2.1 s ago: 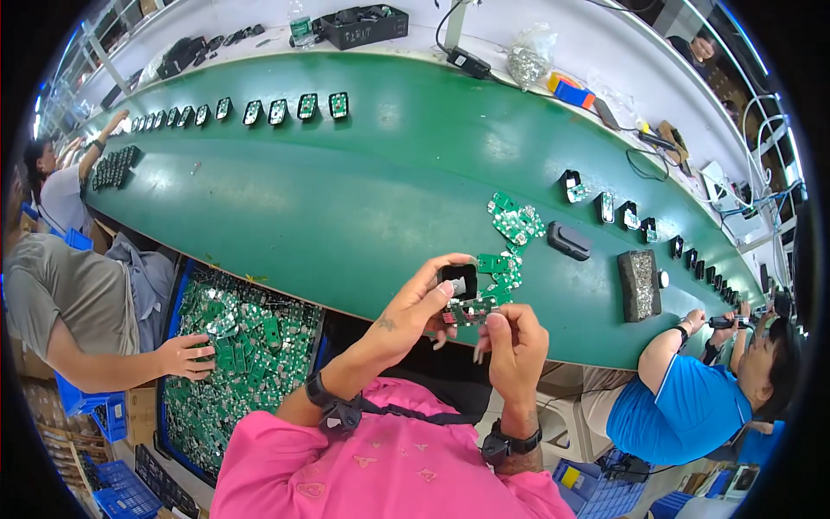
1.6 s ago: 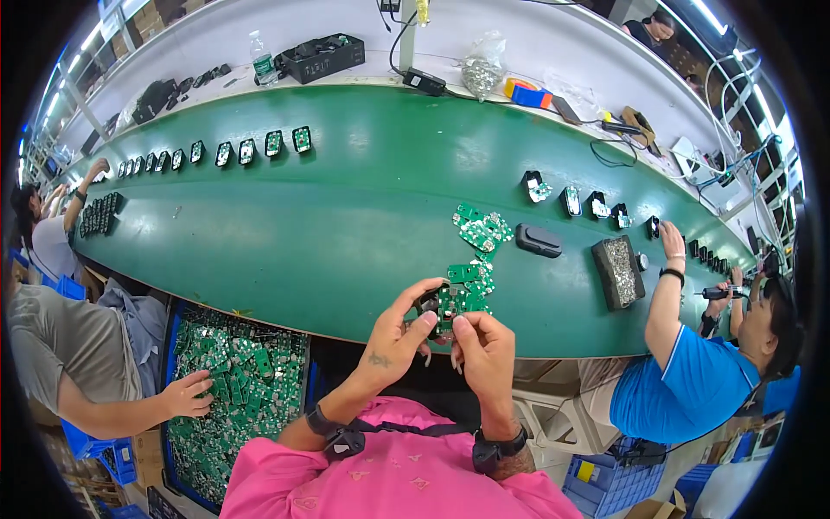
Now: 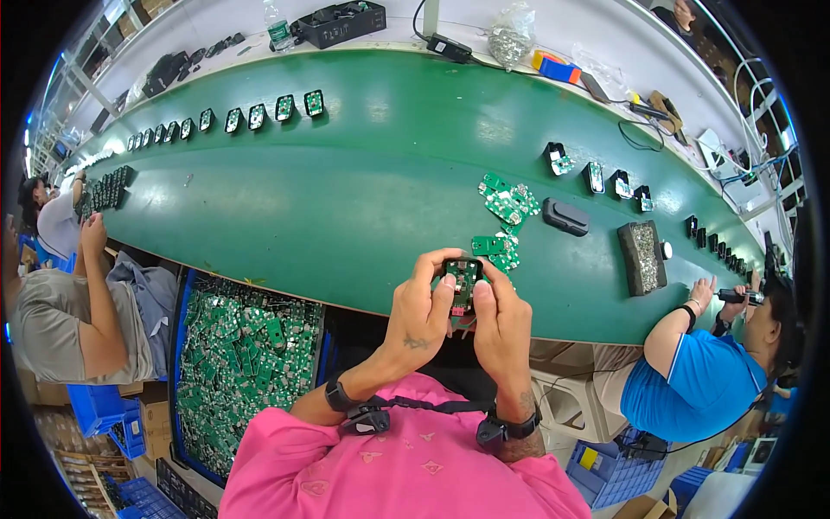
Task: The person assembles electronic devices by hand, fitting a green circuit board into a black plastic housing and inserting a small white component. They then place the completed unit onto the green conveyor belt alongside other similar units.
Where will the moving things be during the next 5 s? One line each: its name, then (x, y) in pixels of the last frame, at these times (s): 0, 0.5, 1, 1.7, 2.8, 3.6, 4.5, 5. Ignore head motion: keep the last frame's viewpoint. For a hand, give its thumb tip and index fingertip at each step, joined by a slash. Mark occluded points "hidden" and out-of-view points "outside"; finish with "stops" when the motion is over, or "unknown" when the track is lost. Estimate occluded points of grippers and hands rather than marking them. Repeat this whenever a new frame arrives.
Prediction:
black housing with green circuit board: (462, 283) (458, 262) (458, 222) (370, 115) (344, 108) stops
black housing with green circuit board: (559, 158) (559, 158) (559, 158) (559, 158) (463, 202) (477, 241) (476, 244) (486, 249)
left hand: (450, 278)/(454, 255) (445, 261)/(449, 238) (450, 213)/(455, 201) (365, 108)/(364, 99) (471, 222)/(462, 179) (485, 269)/(475, 214) (472, 275)/(480, 221) (474, 282)/(499, 235)
right hand: (475, 285)/(478, 269) (465, 263)/(464, 236) (468, 215)/(465, 197) (563, 152)/(572, 148) (503, 224)/(501, 205) (490, 260)/(490, 254) (499, 279)/(501, 274) (502, 287)/(506, 284)

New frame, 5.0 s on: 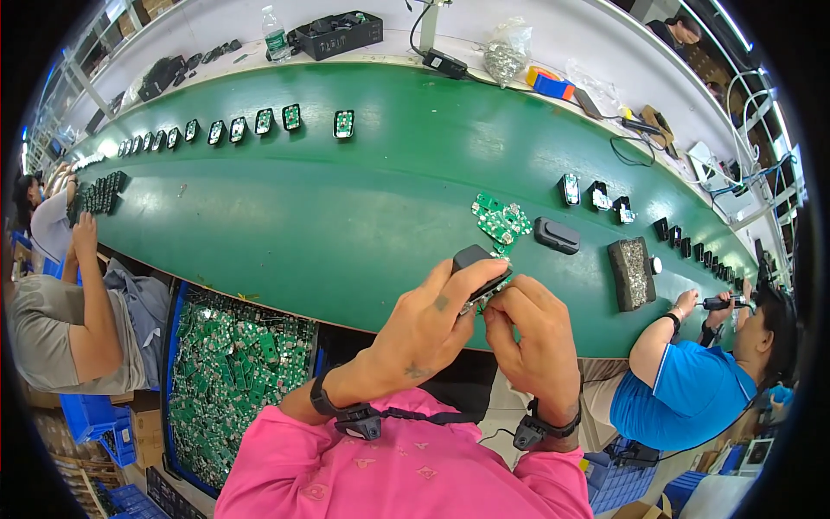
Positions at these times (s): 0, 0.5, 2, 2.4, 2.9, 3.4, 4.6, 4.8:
black housing with green circuit board: (479, 274) (464, 270) (464, 291) (446, 287) (450, 302) (443, 294) (347, 132) (351, 126)
left hand: (466, 306)/(491, 261) (457, 304)/(473, 258) (456, 313)/(462, 259) (430, 303)/(439, 248) (433, 315)/(446, 270) (429, 288)/(435, 268) (344, 128)/(341, 113) (360, 135)/(351, 118)
right hand: (493, 311)/(497, 308) (475, 306)/(476, 304) (508, 281)/(501, 300) (464, 308)/(468, 319) (459, 301)/(467, 316) (443, 298)/(448, 293) (409, 300)/(415, 298) (538, 208)/(551, 209)

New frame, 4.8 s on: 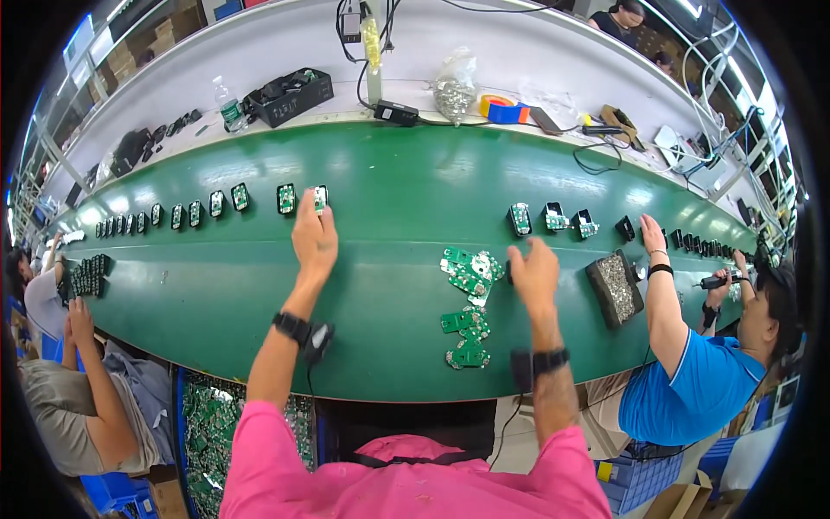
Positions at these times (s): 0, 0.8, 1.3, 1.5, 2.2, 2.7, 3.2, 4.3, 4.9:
black housing with green circuit board: (520, 218) (444, 306) (424, 336) (429, 339) (435, 362) (429, 351) (434, 357) (443, 355) (431, 354)
left hand: (325, 209)/(314, 192) (451, 316)/(442, 280) (436, 354)/(425, 306) (443, 361)/(424, 305) (449, 366)/(445, 331) (435, 370)/(420, 313) (437, 375)/(421, 314) (439, 380)/(442, 326) (433, 375)/(422, 318)
right hand: (509, 250)/(523, 248) (444, 330)/(457, 307) (448, 353)/(452, 353) (443, 354)/(442, 364) (448, 360)/(445, 347) (460, 365)/(464, 363) (456, 376)/(459, 371) (462, 378)/(460, 375) (460, 369)/(458, 365)

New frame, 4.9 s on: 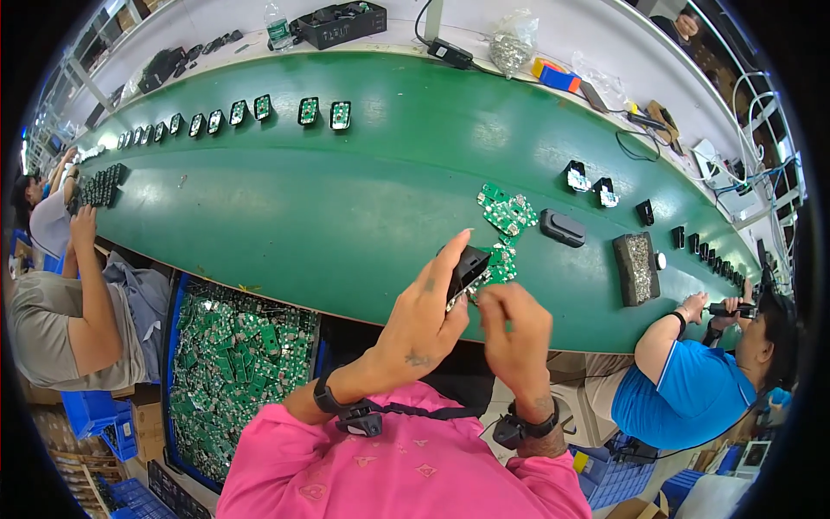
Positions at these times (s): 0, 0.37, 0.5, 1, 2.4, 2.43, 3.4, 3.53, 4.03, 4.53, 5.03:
black housing with green circuit board: (467, 271) (465, 279) (467, 274) (489, 293) (474, 287) (474, 285) (479, 294) (482, 292) (474, 286) (474, 284) (474, 276)
left hand: (459, 300)/(461, 234) (466, 294)/(472, 242) (460, 269)/(471, 243) (482, 300)/(488, 245) (461, 282)/(469, 251) (462, 282)/(469, 250) (467, 302)/(479, 256) (469, 300)/(480, 257) (467, 279)/(471, 252) (466, 276)/(469, 255) (465, 272)/(466, 252)
right hand: (487, 300)/(485, 296) (494, 301)/(498, 299) (489, 307)/(491, 304) (508, 295)/(505, 314) (471, 319)/(478, 314) (471, 319)/(477, 317) (489, 302)/(493, 309) (493, 297)/(498, 307) (487, 292)/(492, 304) (484, 277)/(488, 255) (482, 273)/(483, 242)

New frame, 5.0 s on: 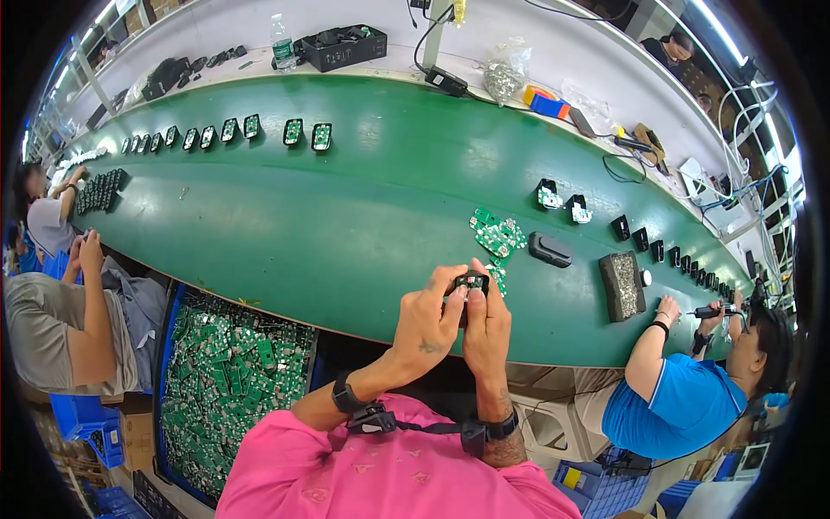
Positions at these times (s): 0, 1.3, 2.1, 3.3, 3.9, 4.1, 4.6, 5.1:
black housing with green circuit board: (469, 291) (362, 140) (338, 142) stops
black housing with green circuit board: (549, 195) (549, 195) (502, 204) (438, 291) (431, 291) (432, 296) (436, 297) (428, 292)
left hand: (460, 288)/(461, 270) (352, 140)/(345, 141) (445, 242)/(453, 237) (440, 287)/(450, 266) (441, 309)/(443, 267) (444, 316)/(447, 274) (450, 318)/(443, 273) (439, 318)/(428, 265)
right hand: (475, 289)/(476, 261) (466, 279)/(467, 278) (505, 214)/(515, 202) (452, 331)/(461, 260) (465, 326)/(473, 283) (463, 326)/(466, 290) (461, 311)/(456, 305) (460, 315)/(460, 320)

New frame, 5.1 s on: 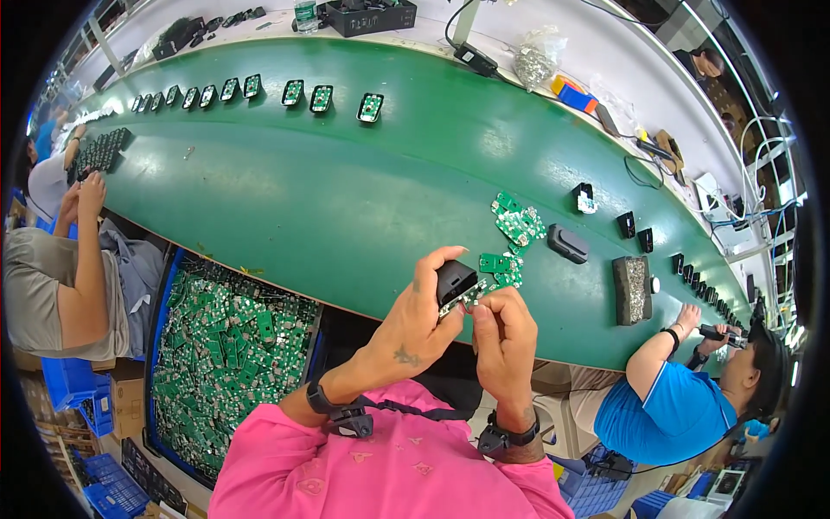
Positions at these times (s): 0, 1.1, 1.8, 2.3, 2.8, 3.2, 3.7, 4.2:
black housing with green circuit board: (455, 283) (456, 287) (463, 301) (445, 296) (454, 306) (470, 315) (475, 307) (469, 307)
left hand: (457, 308)/(451, 250) (460, 312)/(450, 249) (456, 319)/(459, 269) (447, 325)/(441, 265) (461, 341)/(457, 269) (471, 323)/(473, 269) (456, 316)/(466, 254) (462, 307)/(471, 274)
right hand: (479, 307)/(478, 311) (470, 321)/(476, 313) (467, 324)/(469, 322) (479, 314)/(474, 311) (472, 325)/(472, 330) (491, 316)/(492, 323) (484, 315)/(484, 323) (480, 305)/(484, 313)

